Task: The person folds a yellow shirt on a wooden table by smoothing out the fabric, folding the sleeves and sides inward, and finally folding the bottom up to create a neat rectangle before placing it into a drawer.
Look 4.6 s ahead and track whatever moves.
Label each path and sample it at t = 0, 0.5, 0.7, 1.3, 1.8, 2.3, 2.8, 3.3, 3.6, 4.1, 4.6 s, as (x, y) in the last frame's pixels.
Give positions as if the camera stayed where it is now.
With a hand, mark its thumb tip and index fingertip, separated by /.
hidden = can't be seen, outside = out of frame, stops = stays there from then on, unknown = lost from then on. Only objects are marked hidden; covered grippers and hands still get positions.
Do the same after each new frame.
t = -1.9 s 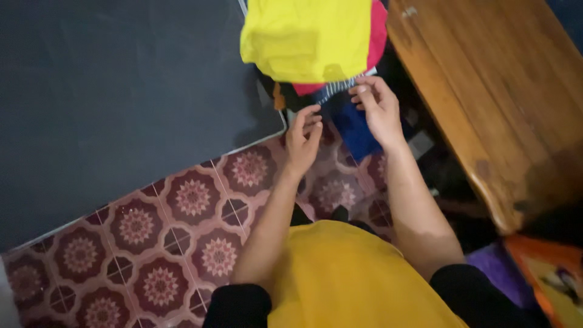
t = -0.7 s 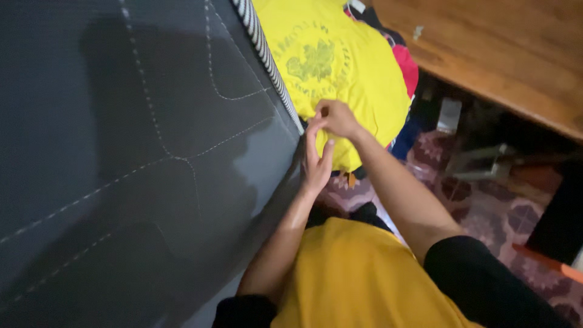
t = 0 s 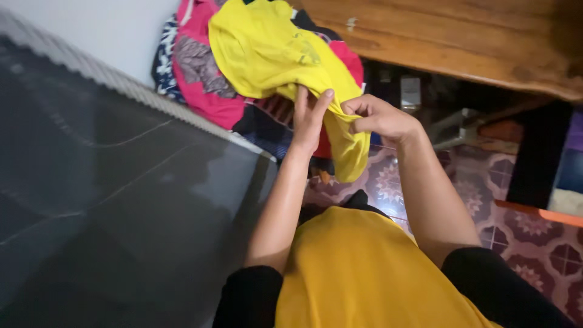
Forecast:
yellow t-shirt: (291, 64) (394, 83) (436, 94) (539, 90) (517, 99) (516, 91) (541, 68) (549, 73) (561, 59) outside outside
left hand: (329, 95)/(318, 73) (412, 122)/(420, 108) (432, 110)/(454, 88) (462, 97)/(467, 42) (471, 53)/(479, 36) (450, 93)/(469, 61) (450, 33)/(452, 17) (503, 57)/(515, 27) (436, 20)/(451, 4) (431, 4)/outside outside
right hand: (352, 130)/(362, 125) (437, 76)/(411, 66) (444, 100)/(438, 70) (582, 59)/(545, 40) (525, 115)/(520, 103) (527, 87)/(518, 78) outside (559, 65)/(564, 51) outside outside outside

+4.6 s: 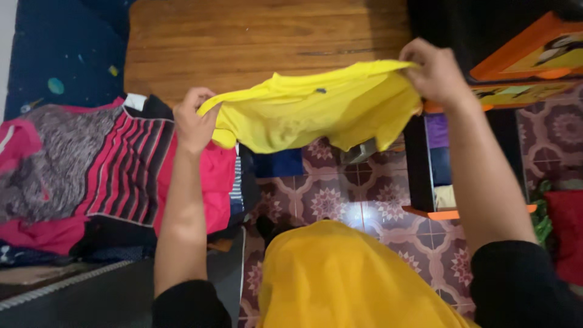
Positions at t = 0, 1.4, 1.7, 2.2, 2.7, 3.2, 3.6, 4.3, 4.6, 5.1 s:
yellow t-shirt: (314, 109) (257, 41) (257, 41) (261, 66) (255, 51) (248, 17) stops
left hand: (219, 99)/(211, 95) (213, 1)/outside outside (262, 2)/outside outside (272, 5)/outside (261, 5)/outside (269, 58)/(264, 34) (284, 99)/(284, 79) (265, 123)/(262, 104)
right hand: (399, 68)/(403, 56) outside outside (352, 1)/outside outside (331, 11)/outside (338, 13)/outside (335, 58)/(346, 28) (305, 96)/(313, 74) (321, 113)/(330, 89)

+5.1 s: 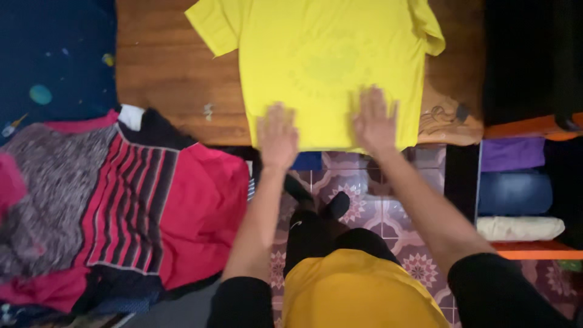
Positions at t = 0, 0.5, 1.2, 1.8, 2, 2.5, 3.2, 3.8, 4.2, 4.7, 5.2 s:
yellow t-shirt: (332, 59) (310, 120) (335, 160) (341, 160) (343, 161) (336, 158) (336, 142) (336, 133) (328, 131) (328, 124) (319, 134)
left hand: (295, 129)/(291, 109) (263, 166)/(261, 154) (258, 183)/(259, 182) (269, 193)/(269, 188) (265, 193)/(265, 192) (248, 189)/(255, 184) (237, 183)/(241, 181) (248, 186)/(245, 187) (278, 197)/(276, 180) (324, 174)/(325, 158) (377, 139)/(390, 122)
right hand: (356, 116)/(364, 90) (379, 153)/(386, 135) (406, 188)/(410, 189) (412, 192)/(409, 190) (412, 192)/(411, 189) (417, 188)/(419, 189) (439, 175)/(439, 177) (429, 178)/(439, 174) (412, 181)/(423, 165) (417, 142)/(432, 128) (443, 122)/(448, 113)

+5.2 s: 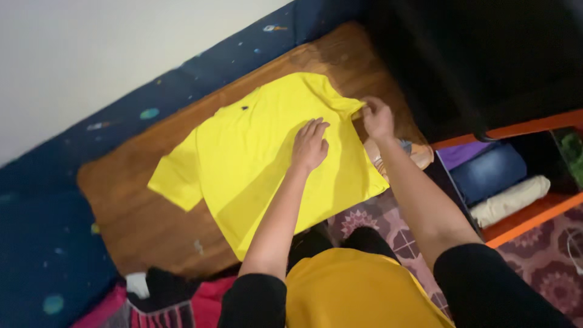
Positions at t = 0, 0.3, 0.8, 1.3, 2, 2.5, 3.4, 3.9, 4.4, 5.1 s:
yellow t-shirt: (278, 159) (270, 160) (261, 166) (261, 166) (261, 166) (261, 166) (261, 166) (261, 166) (255, 158) (264, 169)
left hand: (323, 141)/(325, 124) (318, 131)/(320, 113) (302, 114)/(297, 96) (304, 111)/(299, 90) (225, 173)/(212, 161) (170, 205)/(154, 210) (149, 188)/(138, 173) (142, 188)/(130, 174) (153, 198)/(141, 202) (149, 196)/(167, 193)
right hand: (366, 105)/(366, 97) (369, 102)/(374, 94) (371, 106)/(386, 93) (345, 91)/(352, 68) (249, 147)/(245, 127) (199, 184)/(191, 165) (181, 174)/(173, 156) (186, 158)/(184, 138) (186, 182)/(180, 163) (157, 198)/(151, 193)

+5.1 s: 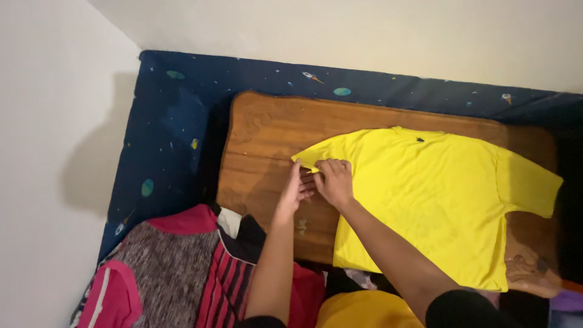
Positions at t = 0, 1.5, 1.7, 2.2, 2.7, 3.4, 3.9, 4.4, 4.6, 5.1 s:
yellow t-shirt: (421, 202) (442, 196) (432, 193) (432, 197) (435, 193) (428, 187) (413, 188) (416, 178) (420, 175) (427, 165)
left hand: (298, 164)/(309, 170) (461, 137)/(455, 130) (448, 145)/(447, 136) (376, 122)/(377, 114) (370, 112)/(368, 108) (369, 128)/(372, 109) (367, 136)/(369, 125) (412, 166)/(412, 163) (415, 174)/(417, 169) (368, 141)/(364, 121)
right hand: (318, 172)/(317, 165) (448, 172)/(443, 175) (447, 178)/(447, 187) (460, 143)/(466, 133) (474, 140)/(473, 142) (465, 133)/(463, 130) (444, 124)/(444, 121) (444, 119)/(443, 115) (448, 119)/(448, 111) (465, 132)/(475, 112)

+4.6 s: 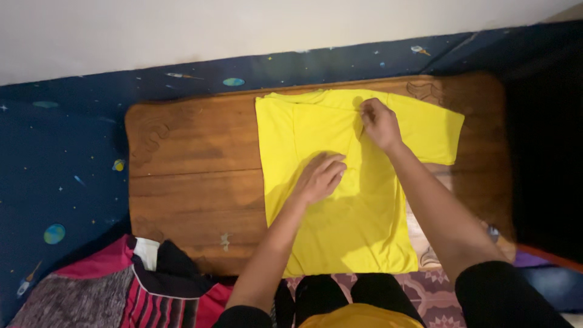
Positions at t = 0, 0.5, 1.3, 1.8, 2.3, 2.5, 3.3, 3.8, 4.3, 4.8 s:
yellow t-shirt: (337, 180) (340, 171) (340, 171) (340, 171) (340, 171) (340, 171) (340, 171) (340, 171) (340, 171) (350, 208)
left hand: (342, 172)/(343, 167) (295, 146)/(287, 126) (290, 123)/(280, 100) (286, 123)/(276, 100) (290, 128)/(287, 107) (291, 130)/(286, 109) (308, 168)/(307, 150) (316, 235)/(309, 214) (292, 265)/(277, 248) (291, 255)/(278, 249)
right hand: (364, 112)/(363, 104) (382, 121)/(388, 100) (312, 144)/(318, 117) (337, 146)/(346, 121) (325, 130)/(329, 108) (345, 131)/(349, 110) (353, 178)/(359, 154) (375, 211)/(376, 187) (339, 255)/(334, 233) (324, 276)/(317, 251)

